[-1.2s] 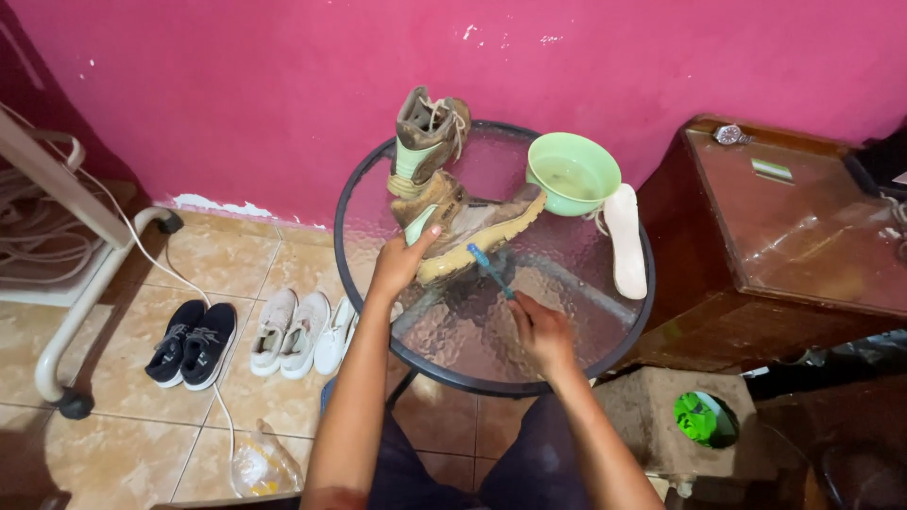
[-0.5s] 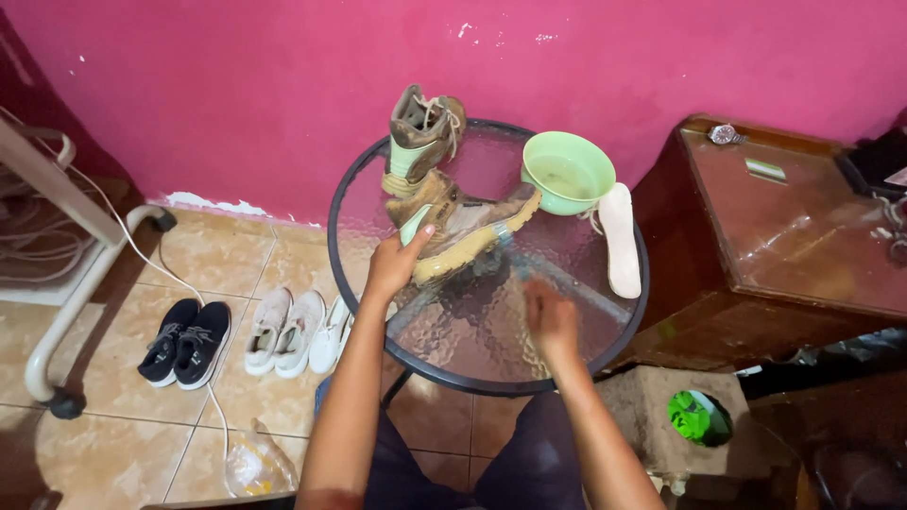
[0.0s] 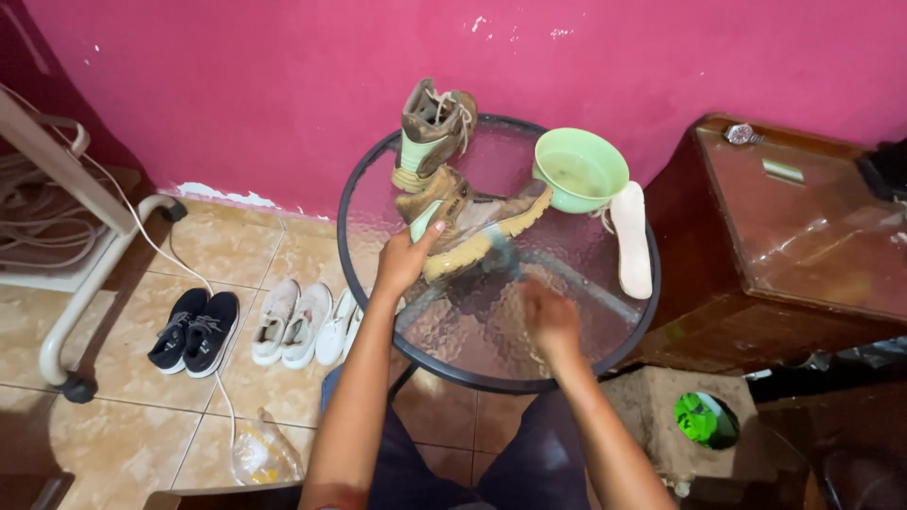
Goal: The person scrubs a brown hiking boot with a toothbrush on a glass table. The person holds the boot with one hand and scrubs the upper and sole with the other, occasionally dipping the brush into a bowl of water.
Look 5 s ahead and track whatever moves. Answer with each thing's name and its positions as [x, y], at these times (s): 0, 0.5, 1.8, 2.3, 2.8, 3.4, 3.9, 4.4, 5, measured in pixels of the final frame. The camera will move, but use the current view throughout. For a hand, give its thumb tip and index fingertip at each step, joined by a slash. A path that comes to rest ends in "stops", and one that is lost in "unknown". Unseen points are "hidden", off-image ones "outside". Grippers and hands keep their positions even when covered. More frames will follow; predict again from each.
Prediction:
brown hiking boot: [468, 221] [469, 222] [475, 226] [481, 234] [478, 233] [478, 231] [473, 225] [470, 230] [477, 234]
blue toothbrush: [512, 262] [541, 237] [503, 277] [522, 281] [495, 296] [514, 289] [513, 278] [509, 265] [482, 274]
left hand: [450, 224]/[427, 236] [445, 227]/[427, 241] [446, 228]/[433, 241] [467, 234]/[430, 227] [464, 231]/[427, 229] [457, 233]/[428, 232] [456, 234]/[387, 207] [445, 226]/[388, 201] [448, 227]/[399, 200]
right hand: [526, 297]/[526, 294] [546, 270]/[547, 266] [514, 306]/[513, 302] [534, 307]/[536, 303] [510, 321]/[515, 314] [528, 315]/[530, 311] [524, 303]/[524, 303] [517, 295]/[519, 292] [494, 301]/[496, 301]

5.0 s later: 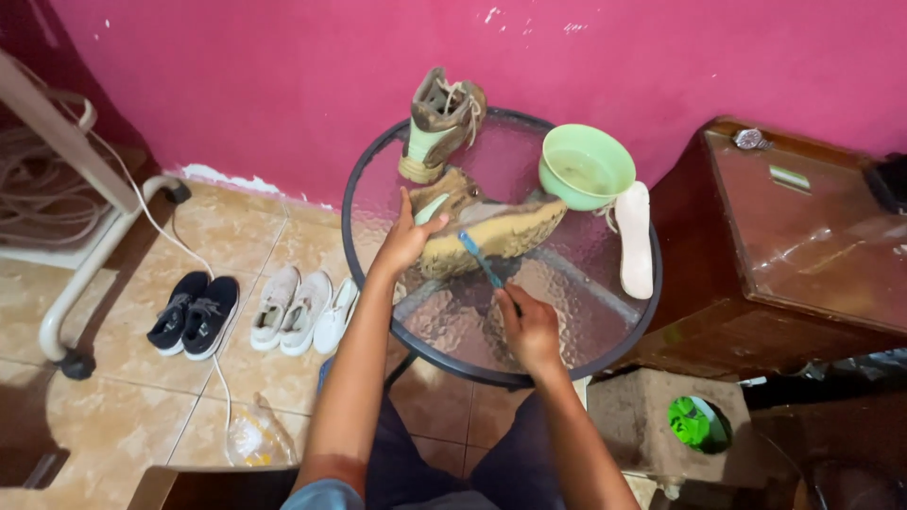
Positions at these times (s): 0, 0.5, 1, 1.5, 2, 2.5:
blue toothbrush: [485, 266] [530, 261] [567, 258] [567, 262] [554, 266] [516, 275]
left hand: [453, 217]/[405, 189] [452, 222]/[404, 184] [453, 232]/[398, 179] [457, 237]/[407, 180] [461, 235]/[420, 187] [453, 233]/[422, 188]
right hand: [496, 293]/[498, 293] [540, 295]/[541, 302] [569, 286]/[569, 291] [569, 287]/[570, 288] [561, 297]/[563, 303] [530, 302]/[527, 294]

